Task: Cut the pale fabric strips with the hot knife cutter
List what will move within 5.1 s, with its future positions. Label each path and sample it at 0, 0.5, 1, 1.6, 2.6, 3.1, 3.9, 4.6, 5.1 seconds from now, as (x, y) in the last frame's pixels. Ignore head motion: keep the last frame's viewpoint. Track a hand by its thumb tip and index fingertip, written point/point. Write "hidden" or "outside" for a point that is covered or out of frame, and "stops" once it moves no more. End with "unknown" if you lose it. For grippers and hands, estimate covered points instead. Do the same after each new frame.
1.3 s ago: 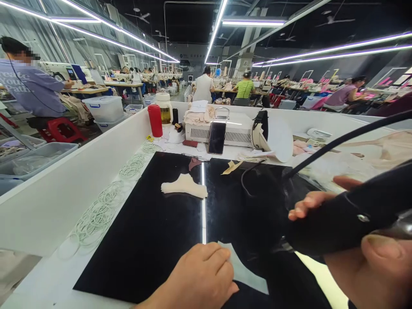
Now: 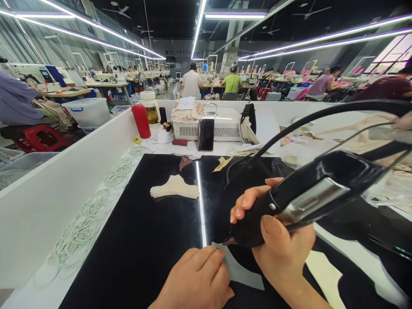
black hot knife cutter: (303, 197) (298, 199) (297, 199) (301, 195) (394, 250) (404, 273) (362, 236) (261, 221) (254, 220)
translucent pale fabric piece: (230, 266) (231, 266) (231, 266) (234, 268) (232, 265) (232, 265) (222, 263) (195, 268) (193, 271)
left hand: (238, 282)/(223, 271) (240, 285)/(225, 268) (241, 287)/(225, 270) (240, 288)/(229, 269) (240, 294)/(234, 269) (239, 293)/(233, 270) (208, 250)/(217, 247) (177, 254)/(187, 254) (177, 252)/(188, 254)
right hand: (259, 211)/(268, 187) (256, 216)/(265, 189) (253, 210)/(263, 189) (257, 208)/(267, 186) (352, 258)/(345, 218) (380, 285)/(359, 231) (328, 265)/(317, 219) (214, 247)/(225, 210) (211, 243)/(220, 211)

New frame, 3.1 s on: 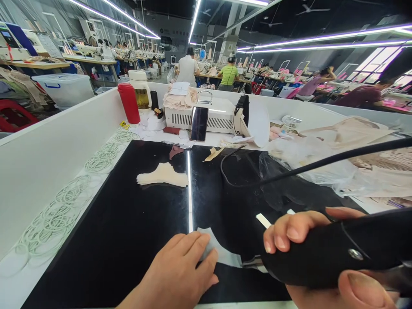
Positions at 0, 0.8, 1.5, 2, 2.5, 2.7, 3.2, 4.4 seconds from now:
black hot knife cutter: (360, 249) (349, 228) (241, 210) (231, 210) (234, 223) (250, 220) (300, 204) (265, 230)
translucent pale fabric piece: (215, 248) (206, 246) (179, 252) (177, 255) (176, 256) (182, 252) (203, 254) (202, 260)
left hand: (219, 272)/(215, 253) (193, 235)/(202, 232) (161, 240)/(172, 240) (162, 238)/(173, 239) (163, 240)/(174, 241) (163, 247)/(179, 247) (180, 255)/(194, 252) (196, 306)/(213, 239)
right hand: (348, 261)/(333, 214) (307, 246)/(299, 204) (198, 231)/(212, 195) (196, 228)/(207, 196) (193, 243)/(205, 207) (212, 248)/(224, 193) (251, 221)/(261, 184) (243, 240)/(251, 198)

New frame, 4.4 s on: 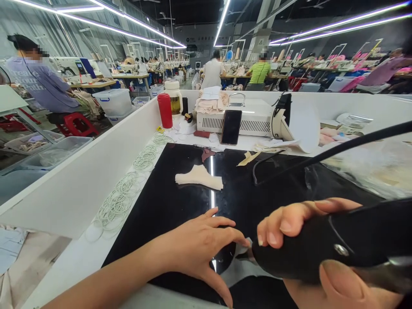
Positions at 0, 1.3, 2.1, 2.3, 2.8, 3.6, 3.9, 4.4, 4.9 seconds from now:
black hot knife cutter: (351, 245) (377, 241) (382, 239) (375, 237) (383, 251) (388, 275) (390, 285) outside (407, 272)
translucent pale fabric piece: (243, 266) (240, 250) (238, 254) (239, 257) (238, 258) (240, 256) (241, 254) (252, 259) (251, 260)
left hand: outside/(256, 247) (215, 234)/(216, 239) (244, 281)/(247, 244) (254, 304)/(251, 245) (252, 304)/(252, 246) (254, 306)/(251, 246) (251, 294)/(250, 246) (243, 268)/(251, 272) (246, 280)/(252, 268)
right hand: (320, 250)/(321, 207) (371, 245)/(372, 203) (340, 237)/(346, 203) (331, 238)/(341, 206) (339, 253)/(338, 212) unknown

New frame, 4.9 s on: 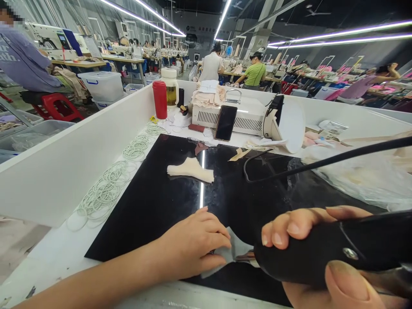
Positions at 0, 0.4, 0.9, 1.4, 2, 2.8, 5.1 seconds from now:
black hot knife cutter: (354, 249) (353, 243) (353, 257) (351, 274) (351, 274) (401, 250) hidden
translucent pale fabric piece: (232, 246) (233, 242) (236, 243) (236, 244) (237, 243) (236, 244) (227, 238)
left hand: (225, 263)/(232, 253) (222, 265)/(231, 252) (224, 282)/(233, 257) (224, 286)/(234, 256) (226, 288)/(235, 256) (229, 295)/(241, 263) (218, 233)/(225, 224)
right hand: (325, 252)/(333, 214) (312, 238)/(328, 208) (316, 255)/(323, 218) (334, 279)/(330, 228) (341, 277)/(339, 228) (364, 237)/(380, 214) unknown

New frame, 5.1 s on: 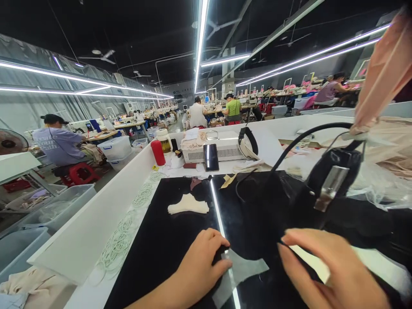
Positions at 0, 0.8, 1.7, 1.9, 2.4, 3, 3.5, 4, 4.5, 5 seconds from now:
translucent pale fabric piece: (237, 270) (203, 235) (189, 203) (185, 202) hidden hidden hidden hidden hidden hidden
left hand: (228, 266)/(232, 255) (204, 234)/(202, 221) (188, 200)/(187, 194) (183, 199)/(185, 193) (227, 241)/(233, 239) (309, 304)/(325, 308) outside/(336, 307) outside outside/(336, 308) outside/(328, 306)

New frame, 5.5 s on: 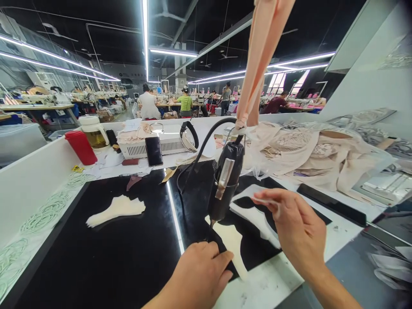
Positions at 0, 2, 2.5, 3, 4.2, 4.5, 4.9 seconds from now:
thin pale fabric strip: (257, 196) (166, 291) (158, 275) (167, 260) (165, 257) stops
left hand: (228, 271)/(230, 258) (162, 257)/(156, 264) (157, 250)/(157, 265) (151, 267)/(162, 262) (150, 269)/(160, 256) stops
right hand: (280, 196)/(264, 197) (183, 280)/(173, 279) (177, 266)/(174, 279) (196, 261)/(189, 264) (246, 215)/(248, 214) (240, 217)/(244, 216) (257, 205)/(258, 206)

